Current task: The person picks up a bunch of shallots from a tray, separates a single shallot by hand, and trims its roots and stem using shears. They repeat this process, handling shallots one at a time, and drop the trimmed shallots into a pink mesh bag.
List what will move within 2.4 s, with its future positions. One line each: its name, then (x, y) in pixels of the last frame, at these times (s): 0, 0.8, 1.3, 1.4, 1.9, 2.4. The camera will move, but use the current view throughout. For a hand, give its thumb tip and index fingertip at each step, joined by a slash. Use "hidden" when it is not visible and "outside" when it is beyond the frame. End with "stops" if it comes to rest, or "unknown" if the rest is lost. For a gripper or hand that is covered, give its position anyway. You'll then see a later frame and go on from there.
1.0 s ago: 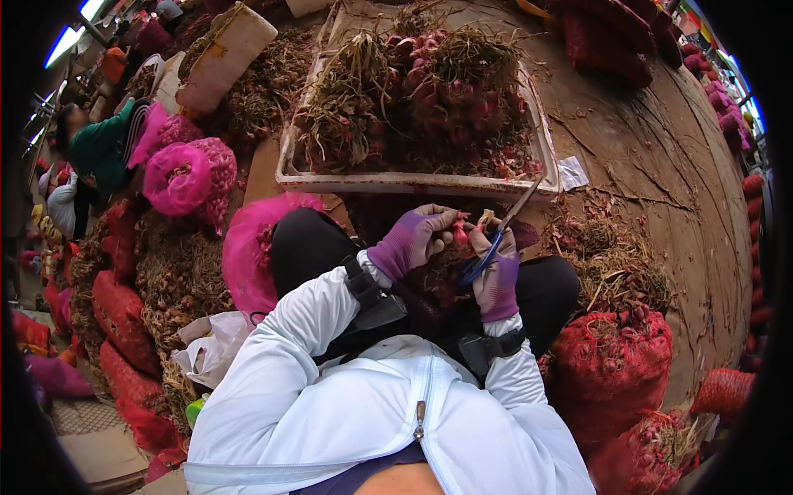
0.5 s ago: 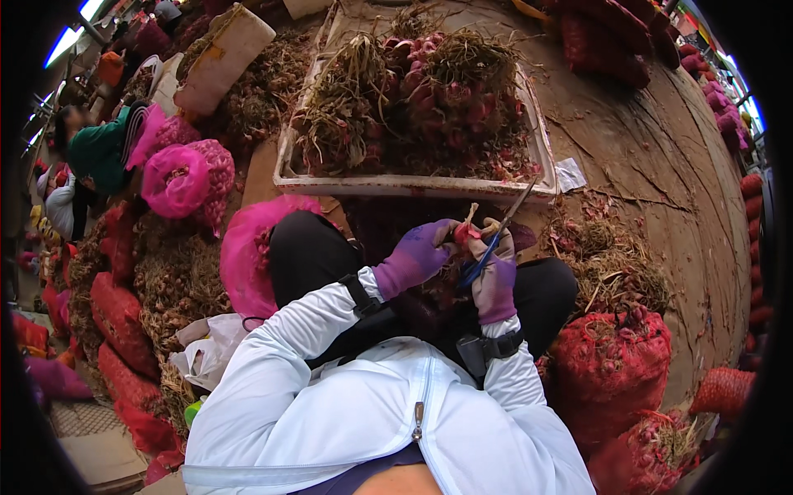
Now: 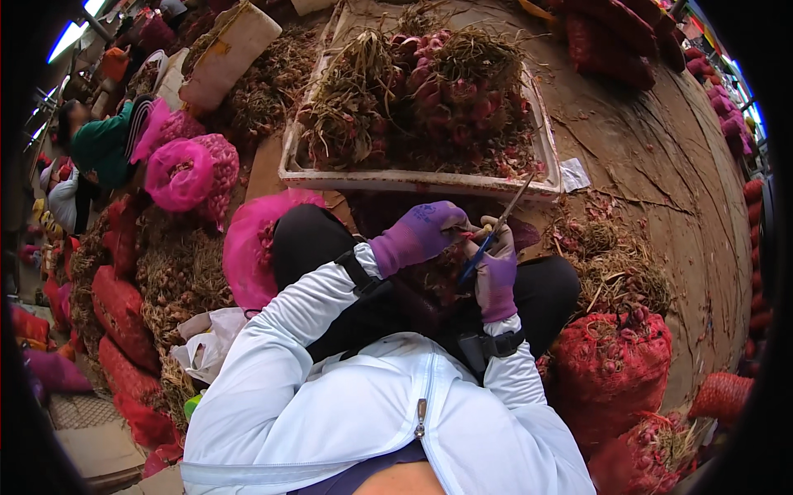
single red shallot: (466, 231) (465, 229) (471, 235) (470, 240) (476, 253) (457, 235)
left hand: (457, 234)/(468, 221) (463, 243)/(475, 232) (467, 251)/(469, 224) (466, 256)/(470, 228) (467, 262)/(486, 239) (460, 250)/(458, 224)
right hand: (466, 242)/(483, 219) (472, 239)/(488, 217) (481, 240)/(497, 222) (481, 241)/(494, 223) (489, 242)/(491, 229) (475, 235)/(487, 222)

